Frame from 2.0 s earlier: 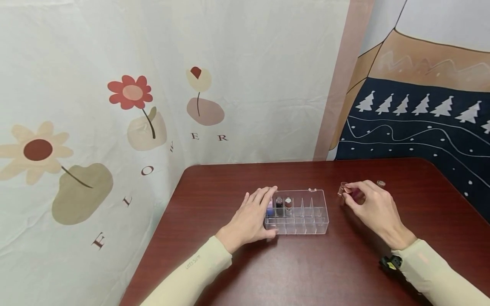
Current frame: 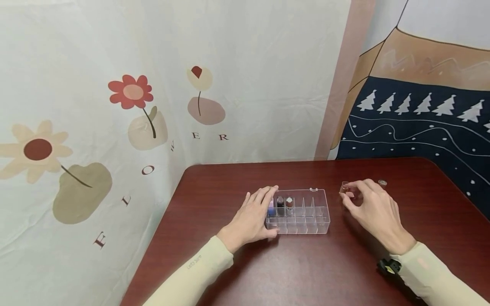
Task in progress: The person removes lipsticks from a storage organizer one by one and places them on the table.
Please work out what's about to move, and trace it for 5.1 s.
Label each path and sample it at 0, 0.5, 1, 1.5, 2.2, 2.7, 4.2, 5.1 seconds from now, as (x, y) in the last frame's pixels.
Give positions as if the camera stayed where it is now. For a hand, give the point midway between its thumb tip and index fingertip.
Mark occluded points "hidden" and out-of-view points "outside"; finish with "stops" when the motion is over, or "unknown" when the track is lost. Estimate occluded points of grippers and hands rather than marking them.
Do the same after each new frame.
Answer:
right hand: (340, 193) (318, 194) (293, 202) (283, 202) stops

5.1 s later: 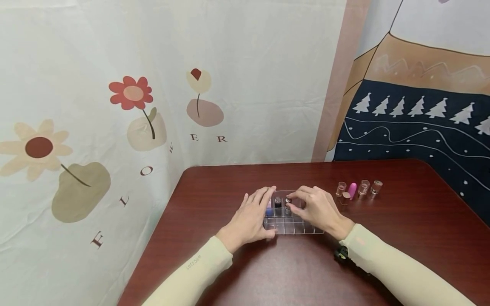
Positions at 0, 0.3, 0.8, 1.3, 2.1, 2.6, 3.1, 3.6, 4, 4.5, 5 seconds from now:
silver lipstick with clear cap: (288, 204) (288, 204) (289, 203) (290, 201) (293, 200) (297, 198) (306, 196) (315, 194) (321, 190) (327, 188) (338, 185)
right hand: (283, 202) (283, 202) (283, 201) (284, 199) (289, 197) (295, 196) (303, 193) (312, 191) (318, 188) (326, 186) (337, 182)

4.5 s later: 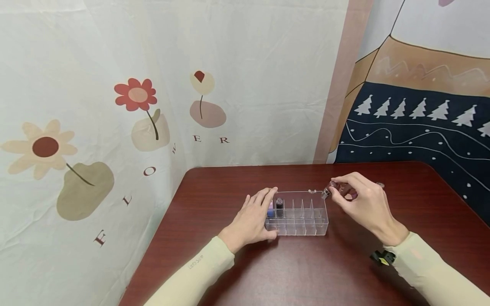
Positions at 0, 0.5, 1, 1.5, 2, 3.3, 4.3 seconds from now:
silver lipstick with clear cap: (328, 190) (339, 187) (351, 184) (361, 183) (364, 187) (359, 201) (358, 201)
right hand: (327, 187) (338, 183) (350, 180) (361, 179) (362, 184) (354, 198) (352, 199)

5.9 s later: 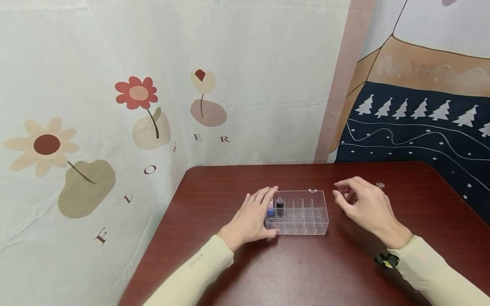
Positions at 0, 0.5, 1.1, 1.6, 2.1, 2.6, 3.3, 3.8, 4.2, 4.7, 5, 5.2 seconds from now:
right hand: (330, 191) (305, 196) (285, 200) (279, 202) (275, 203) stops

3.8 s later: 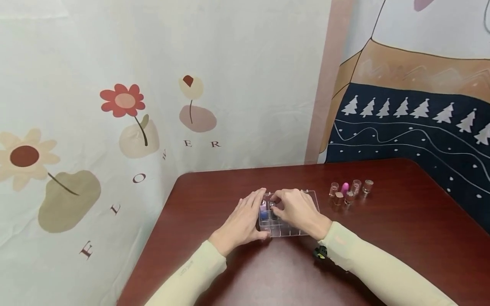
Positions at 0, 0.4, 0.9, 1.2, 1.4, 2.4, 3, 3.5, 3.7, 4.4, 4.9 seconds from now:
black lipstick with clear cap: (273, 206) (274, 205) (273, 205) (274, 204) (273, 204) (278, 201) (287, 200) (300, 198) (305, 196) (316, 192) (325, 187)
right hand: (266, 205) (268, 204) (267, 204) (268, 204) (267, 203) (273, 197) (283, 197) (298, 194) (303, 192) (316, 188) (325, 184)

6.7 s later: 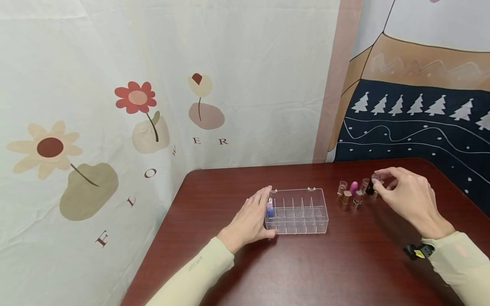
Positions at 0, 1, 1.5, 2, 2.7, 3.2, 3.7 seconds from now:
black lipstick with clear cap: (372, 185) (369, 195) stops
right hand: (371, 179) (367, 189) (366, 191) (366, 190) (359, 180) (326, 186) (298, 193)

